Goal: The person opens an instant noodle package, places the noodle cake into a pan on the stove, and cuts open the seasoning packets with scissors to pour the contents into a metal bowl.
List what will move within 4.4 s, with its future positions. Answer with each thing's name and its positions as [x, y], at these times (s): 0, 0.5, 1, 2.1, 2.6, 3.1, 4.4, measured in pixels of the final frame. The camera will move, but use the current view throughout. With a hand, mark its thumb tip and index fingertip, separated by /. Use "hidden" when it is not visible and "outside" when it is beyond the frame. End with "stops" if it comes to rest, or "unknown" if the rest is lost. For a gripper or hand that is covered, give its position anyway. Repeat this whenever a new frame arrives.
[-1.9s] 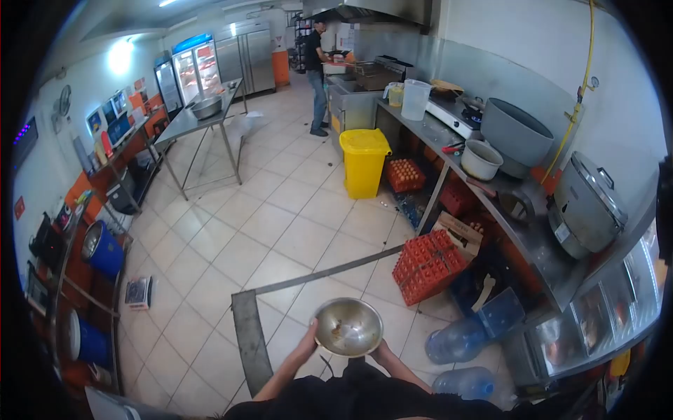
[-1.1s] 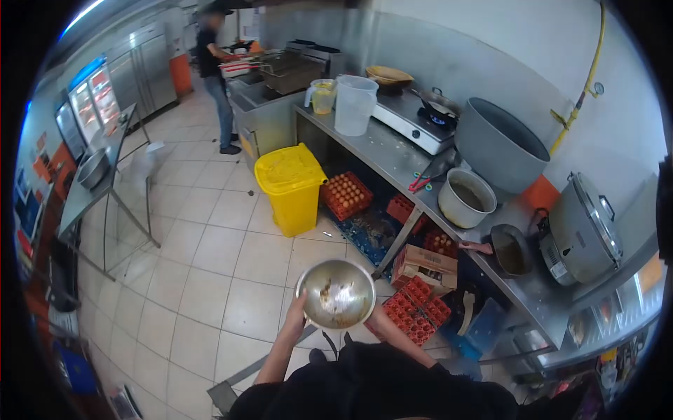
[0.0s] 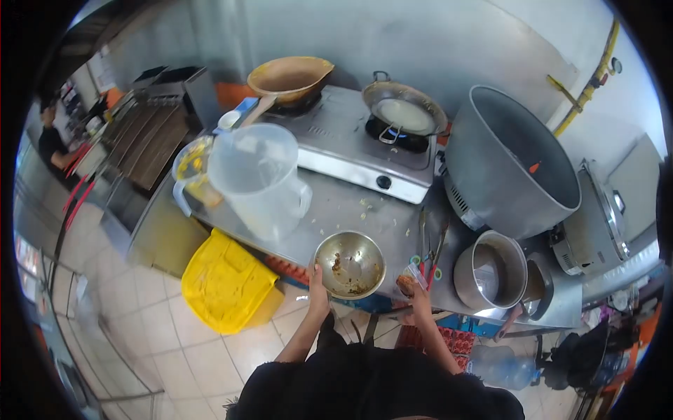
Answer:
small metal bowl: [349, 265] [352, 237] stops
small clear bag of brown sauce: [407, 282] [394, 255] [387, 253] stops
left hand: [317, 266]/[319, 258] [329, 237]/[322, 231] [373, 233]/[372, 223] [420, 409]/[427, 396] [437, 330]/[437, 326] [440, 300]/[432, 301] [440, 309]/[438, 309]
right hand: [414, 280]/[406, 279] [405, 247]/[398, 247] [403, 283]/[398, 282] [464, 418]/[463, 406] [392, 416]/[388, 414] [423, 365]/[422, 367] [420, 371]/[421, 371]

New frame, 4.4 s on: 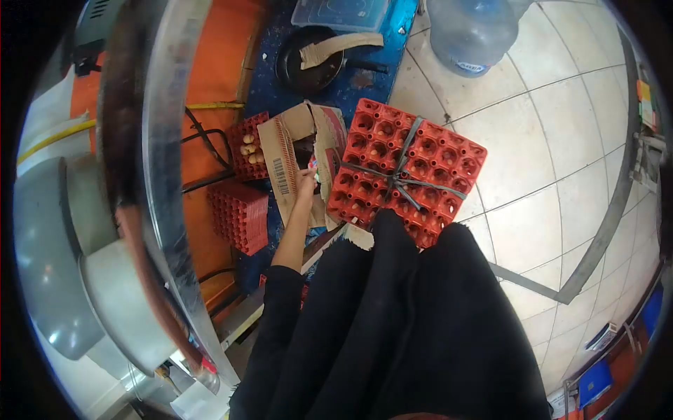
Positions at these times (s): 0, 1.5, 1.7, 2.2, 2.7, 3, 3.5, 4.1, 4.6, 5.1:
red and white instant noodle package: [312, 168] outside outside [209, 419] outside outside [197, 417] outside outside outside
left hand: [314, 170]/[314, 172] outside outside outside outside outside outside outside outside outside
right hand: [438, 202]/[443, 194] outside outside/[232, 414] [207, 416]/[211, 397] [199, 416]/[207, 402] [194, 412]/[202, 398] [193, 408]/[204, 396] [204, 411]/[216, 400] [205, 408]/[221, 417] outside

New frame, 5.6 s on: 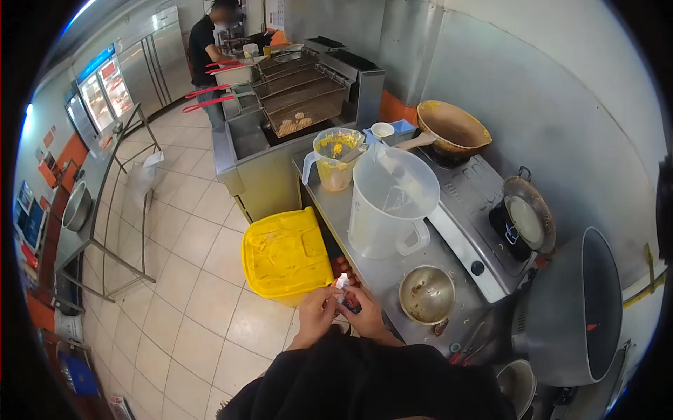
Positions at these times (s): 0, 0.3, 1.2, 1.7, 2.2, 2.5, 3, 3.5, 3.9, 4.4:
red and white instant noodle package: [344, 295] [332, 299] [339, 308] [369, 337] [407, 341] [403, 338] [403, 332] [411, 344] stops
left hand: [334, 298]/[336, 294] [324, 301]/[327, 297] [336, 307]/[335, 304] [367, 332]/[369, 328] [403, 336]/[406, 330] [401, 327]/[398, 318] [397, 325]/[395, 320] [414, 346]/[418, 329] [414, 355]/[428, 335] [408, 356]/[426, 340]
right hand: [339, 307]/[345, 293] [331, 309]/[334, 299] [336, 318]/[342, 300] [368, 342]/[373, 328] [404, 347]/[415, 334] [405, 346]/[418, 330] [393, 345]/[405, 335] [415, 345]/[418, 343] stops

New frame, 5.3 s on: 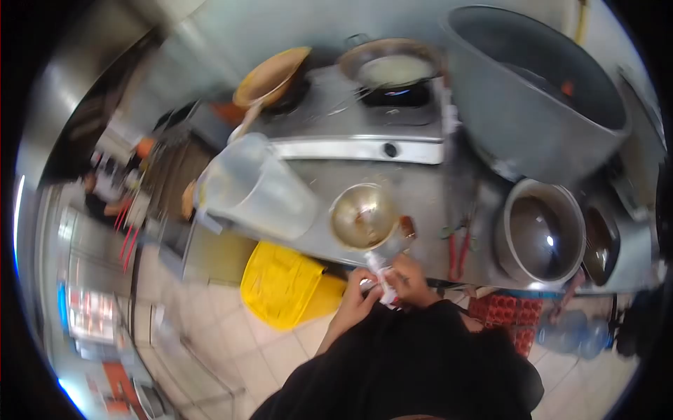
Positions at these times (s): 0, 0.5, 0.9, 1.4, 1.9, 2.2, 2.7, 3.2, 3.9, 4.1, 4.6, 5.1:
red and white instant noodle package: [383, 280] [392, 284] [407, 293] [407, 304] [407, 295] [410, 297] [410, 287] [406, 286] [395, 286] [393, 268] [389, 268] [390, 276]
left hand: [377, 288]/[372, 277] [385, 280]/[385, 271] [390, 277]/[386, 280] [381, 288]/[380, 289] [376, 296]/[376, 292] [381, 288]/[375, 286] [381, 277]/[388, 268] [390, 282]/[388, 289] [362, 273]/[375, 268] [361, 257]/[373, 246] [365, 249]/[376, 246] [366, 257]/[378, 246]
right hand: [387, 274]/[393, 276] [392, 274]/[396, 276] [409, 267]/[404, 279] [409, 296]/[415, 297] [423, 266]/[416, 275] [414, 272]/[410, 281] [422, 248]/[412, 253] [406, 283]/[413, 275] [412, 252]/[411, 256] [424, 238]/[419, 238] [397, 288]/[401, 278] [403, 287]/[406, 282]

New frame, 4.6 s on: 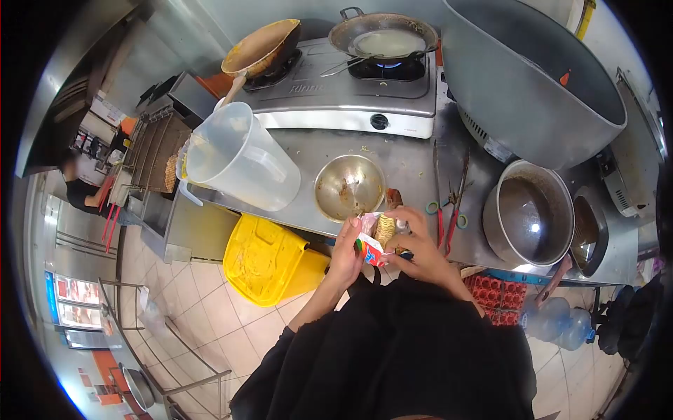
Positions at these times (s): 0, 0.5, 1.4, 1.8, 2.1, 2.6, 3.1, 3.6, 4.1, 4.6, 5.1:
red and white instant noodle package: [377, 240] [378, 248] [386, 268] [382, 246] [380, 235] [385, 238] [385, 255] [390, 268] [390, 267] [386, 263] [378, 245]
left hand: [352, 220]/[364, 217] [353, 228]/[365, 217] [378, 262]/[378, 263] [364, 238]/[366, 241] [368, 262]/[363, 247] [404, 268]/[379, 218] [385, 279]/[372, 236] [389, 289]/[380, 246] [381, 291]/[379, 246] [377, 286]/[373, 243] [376, 269]/[351, 234]
right hand: [386, 261]/[390, 250] [392, 260]/[395, 255] [397, 263]/[401, 262] [396, 239]/[399, 238] [400, 245]/[406, 243] [401, 248]/[399, 243] [400, 249]/[394, 239] [404, 267]/[403, 262] [396, 274]/[391, 250] [388, 267]/[380, 240] [443, 217]/[443, 210]

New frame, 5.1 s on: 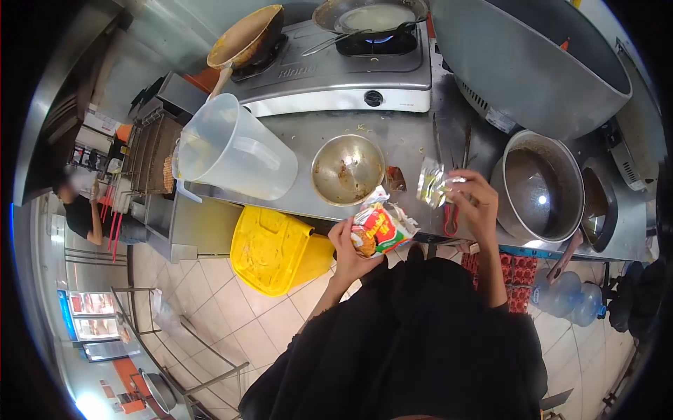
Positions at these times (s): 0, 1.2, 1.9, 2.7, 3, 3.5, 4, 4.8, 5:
red and white instant noodle package: [381, 227] [383, 249] [382, 242] [390, 232] [404, 215] [383, 207] stops
silver foil seasoning sachet: [432, 183] [415, 169] stops
clear oil and sauce sachet strip: hidden hidden hidden [447, 192] [457, 184] [460, 218] [386, 236] [388, 205] [395, 213]
left hand: [381, 253]/[351, 218] [390, 256]/[356, 244] [396, 271]/[382, 231] [409, 256]/[394, 216] [415, 232]/[406, 194] [396, 223]/[400, 200] [374, 223]/[379, 234] [400, 233]/[404, 243] [386, 234]/[396, 237]
right hand: [447, 194]/[446, 186] [396, 271]/[386, 265] [407, 259]/[394, 216] [457, 191]/[457, 191] [476, 184]/[474, 185] [467, 197]/[467, 199] [387, 218]/[387, 220] [409, 212]/[412, 230] [415, 217]/[419, 234]

